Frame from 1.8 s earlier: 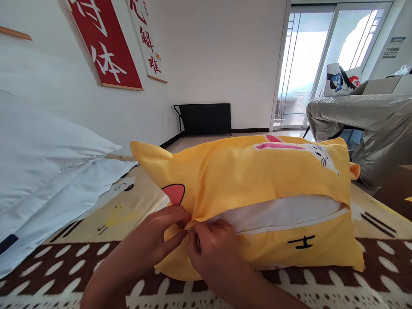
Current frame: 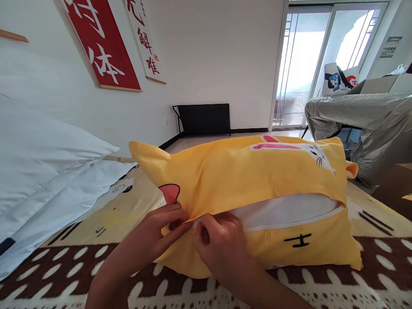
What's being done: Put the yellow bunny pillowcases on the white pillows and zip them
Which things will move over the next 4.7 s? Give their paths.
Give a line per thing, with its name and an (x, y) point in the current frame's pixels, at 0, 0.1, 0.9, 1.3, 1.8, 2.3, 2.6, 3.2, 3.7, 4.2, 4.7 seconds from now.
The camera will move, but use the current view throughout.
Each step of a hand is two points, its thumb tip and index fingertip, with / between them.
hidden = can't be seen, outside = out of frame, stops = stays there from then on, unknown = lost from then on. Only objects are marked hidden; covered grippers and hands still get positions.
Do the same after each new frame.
left hand: (191, 222)/(179, 237) (191, 222)/(180, 236) (190, 218)/(181, 231) (191, 217)/(181, 232) (192, 216)/(182, 229) (192, 215)/(184, 228) (193, 215)/(185, 228) (193, 214)/(186, 227) (196, 213)/(188, 225) (192, 214)/(184, 226) (183, 214)/(176, 227)
right hand: (207, 225)/(204, 237) (208, 225)/(204, 238) (208, 226)/(204, 236) (208, 225)/(204, 235) (209, 224)/(204, 233) (208, 225)/(203, 233) (208, 225)/(203, 232) (208, 225)/(202, 231) (207, 225)/(203, 232) (209, 223)/(205, 232) (214, 221)/(212, 232)

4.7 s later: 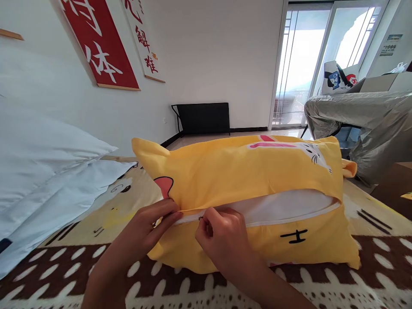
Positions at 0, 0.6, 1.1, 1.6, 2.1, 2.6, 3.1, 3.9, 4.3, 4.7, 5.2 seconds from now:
left hand: (179, 214)/(172, 227) (192, 222)/(203, 214) (192, 217)/(199, 218) (198, 208)/(198, 220) (196, 207)/(194, 222) (197, 206)/(189, 223) (197, 205)/(190, 222) stops
right hand: (210, 221)/(209, 232) (206, 226)/(202, 235) (207, 224)/(208, 239) (206, 226)/(205, 242) (205, 227)/(203, 241) (204, 227)/(203, 241) (204, 225)/(202, 240) (205, 226)/(204, 238) stops

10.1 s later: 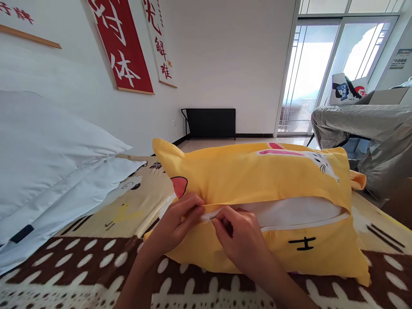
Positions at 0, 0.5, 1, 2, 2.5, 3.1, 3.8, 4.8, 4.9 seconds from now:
left hand: (202, 208)/(200, 219) (196, 201)/(190, 215) (194, 203)/(191, 214) (229, 215)/(231, 224) (232, 215)/(228, 228) (232, 217)/(225, 230) (232, 217)/(225, 230) stops
right hand: (218, 219)/(221, 231) (229, 216)/(233, 228) (241, 219)/(246, 232) (243, 225)/(242, 236) (240, 231)/(241, 244) (247, 229)/(250, 247) (251, 230)/(253, 246) (248, 232)/(247, 245) (249, 233)/(248, 245)

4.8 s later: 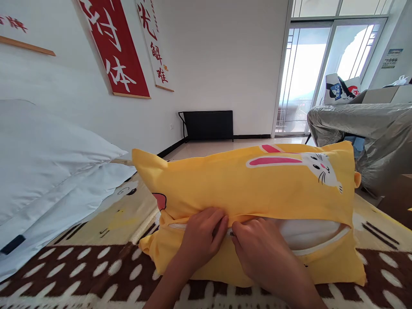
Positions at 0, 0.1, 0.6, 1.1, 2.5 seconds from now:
left hand: (225, 218)/(219, 231) (224, 217)/(220, 231) (225, 217)/(219, 231) (225, 216)/(219, 230) (222, 218)/(210, 227)
right hand: (241, 235)/(241, 249) (242, 236)/(242, 248) (241, 235)/(239, 246) (242, 243)/(236, 246) (255, 213)/(255, 223)

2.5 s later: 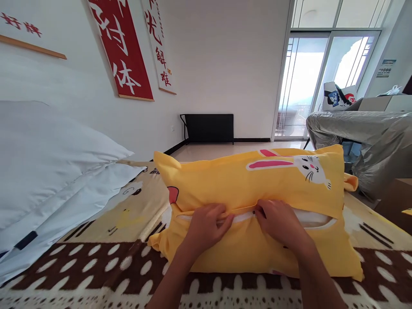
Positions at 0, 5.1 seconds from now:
pillow in yellow bunny pillowcase: (256, 210) (254, 254)
left hand: (231, 215)/(220, 223) (164, 208)/(164, 208)
right hand: (262, 210)/(261, 219) (324, 200)/(323, 203)

